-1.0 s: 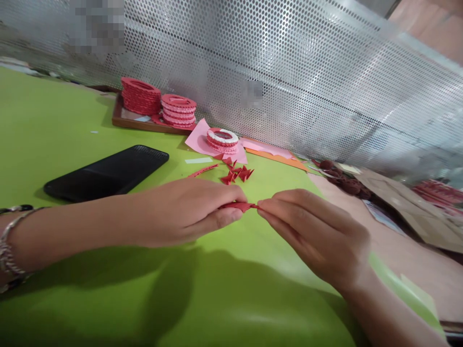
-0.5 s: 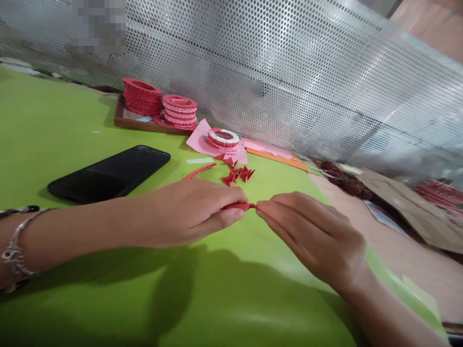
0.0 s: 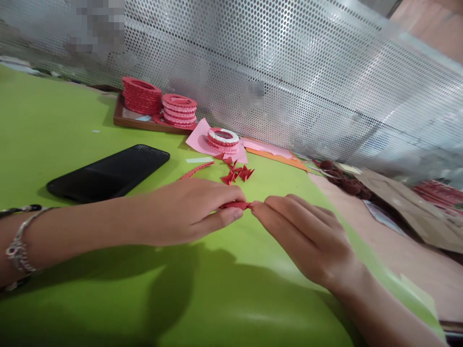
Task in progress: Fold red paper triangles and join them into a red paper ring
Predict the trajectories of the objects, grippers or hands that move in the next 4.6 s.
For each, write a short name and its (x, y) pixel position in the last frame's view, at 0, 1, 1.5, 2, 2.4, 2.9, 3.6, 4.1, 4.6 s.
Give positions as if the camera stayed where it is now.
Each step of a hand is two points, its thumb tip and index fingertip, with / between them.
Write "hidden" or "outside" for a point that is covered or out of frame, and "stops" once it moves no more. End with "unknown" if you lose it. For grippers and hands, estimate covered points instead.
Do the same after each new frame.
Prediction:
curved chain of red paper triangles: (194, 172) (187, 175) (189, 172) (188, 171) (187, 185) (188, 188) (204, 232) stops
folded red paper triangle: (250, 205) (245, 207) (256, 223) (250, 224) (245, 245) (245, 244) (243, 250) stops
folded red paper triangle: hidden hidden hidden hidden (226, 180) (226, 180) (232, 199) (236, 189) (230, 196)
left hand: (242, 211)/(237, 215) (240, 210)/(227, 222) (238, 225)/(224, 226) (238, 229)/(221, 229) (231, 250)/(219, 248) (234, 254)/(222, 246) (227, 208)/(226, 197) (228, 197)/(214, 215) (233, 199)/(211, 208)
right hand: (272, 215)/(258, 221) (262, 211)/(251, 224) (259, 227)/(257, 221) (249, 233)/(250, 223) (250, 190)/(239, 180) (245, 189)/(222, 179) (238, 195)/(233, 191) (234, 199)/(233, 192) (234, 199)/(228, 212)

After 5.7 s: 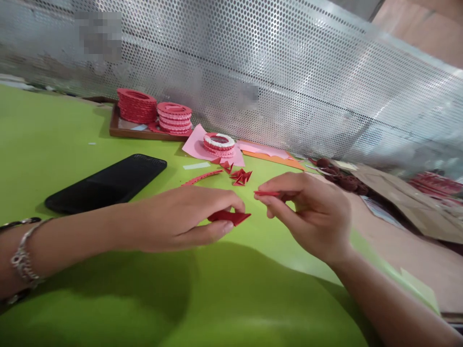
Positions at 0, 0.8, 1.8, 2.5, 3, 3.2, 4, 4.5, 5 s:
curved chain of red paper triangles: (217, 217) (217, 209) (220, 207) (220, 206) (218, 206) (218, 207) (216, 207) (214, 209) (213, 211)
folded red paper triangle: (266, 194) (250, 207) (244, 205) (242, 204) (241, 203) (241, 205) (240, 204) (241, 208) (237, 209)
left hand: (227, 222)/(237, 226) (229, 212)/(235, 217) (229, 208)/(233, 212) (230, 208)/(235, 212) (232, 208)/(230, 215) (232, 211)/(230, 217) (232, 210)/(236, 214) (231, 214)/(228, 223) (232, 215)/(232, 222)
right hand: (262, 194)/(256, 196) (260, 206)/(253, 218) (264, 208)/(255, 220) (257, 205)/(256, 213) (256, 205)/(254, 214) (257, 203)/(249, 211) (256, 203)/(251, 211) (258, 202)/(250, 215) (250, 209)/(250, 220)

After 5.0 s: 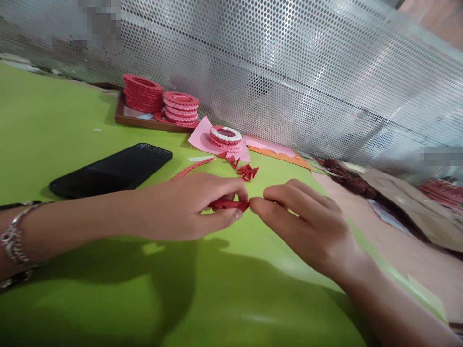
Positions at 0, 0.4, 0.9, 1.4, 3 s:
curved chain of red paper triangles: (220, 204) (227, 210) (188, 167) (188, 175) (193, 176)
folded red paper triangle: (247, 204) (268, 211) (261, 226) (244, 232) (244, 235)
left hand: (239, 210)/(238, 217) (238, 218)/(240, 219) (236, 230)/(236, 226) (231, 235)/(230, 232) (229, 205)/(209, 214)
right hand: (259, 205)/(258, 216) (261, 226)/(256, 212) (258, 234)/(263, 219) (263, 177)/(257, 170) (235, 203)/(238, 204)

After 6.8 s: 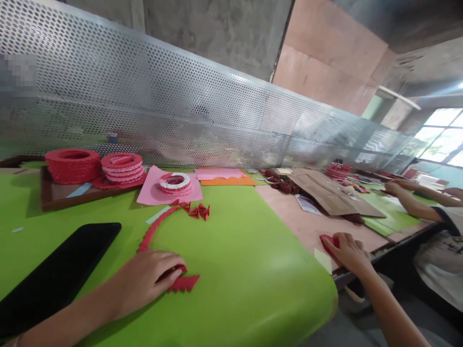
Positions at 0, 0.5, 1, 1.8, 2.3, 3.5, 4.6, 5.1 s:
folded red paper triangle: (179, 269) (176, 245) (163, 246) stops
stack of red paper squares: (329, 243) (329, 242) (288, 241) (164, 238) (158, 240) (160, 243) (165, 240) (167, 242)
left hand: (181, 268)/(182, 278) (172, 249)/(182, 242) (172, 248)/(176, 231) (179, 250)/(179, 253) (173, 243)/(177, 213) (174, 247)/(173, 255) (173, 246)/(183, 216) (174, 249)/(182, 217)

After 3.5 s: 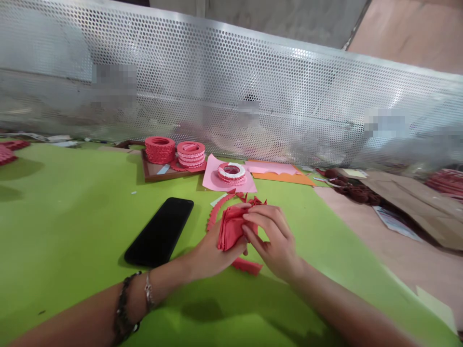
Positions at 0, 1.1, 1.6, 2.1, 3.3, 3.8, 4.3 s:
stack of red paper squares: (232, 228) (235, 227) (236, 229) (237, 228) (254, 216) (258, 212) (251, 219)
thin stack of red paper squares: hidden hidden hidden hidden (227, 221) (105, 183) hidden
left hand: (248, 236)/(248, 244) (244, 235)/(254, 208) (244, 238)/(252, 209) (243, 238)/(253, 207) (235, 216)/(229, 234) (118, 163)/(104, 180) (121, 174)/(104, 174)
right hand: (249, 223)/(241, 220) (245, 229)/(243, 230) (245, 230)/(241, 231) (246, 232)/(240, 232) (255, 209)/(260, 211) (260, 205)/(259, 202) (250, 213)/(253, 213)

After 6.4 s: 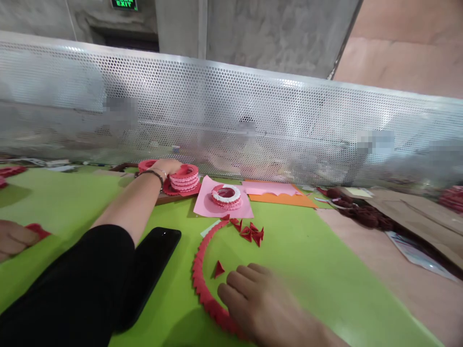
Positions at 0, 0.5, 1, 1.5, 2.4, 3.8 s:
curved chain of red paper triangles: (198, 275) (198, 275) (198, 275) (198, 275) (198, 275) (211, 278)
folded red paper triangle: (218, 270) (218, 270) (218, 270) (218, 266) (224, 269) (250, 281)
right hand: (220, 294)/(230, 310) (237, 274)/(232, 282) (231, 298)/(231, 280) (265, 238)/(256, 239) (227, 271)/(228, 277) (251, 282)/(242, 291)

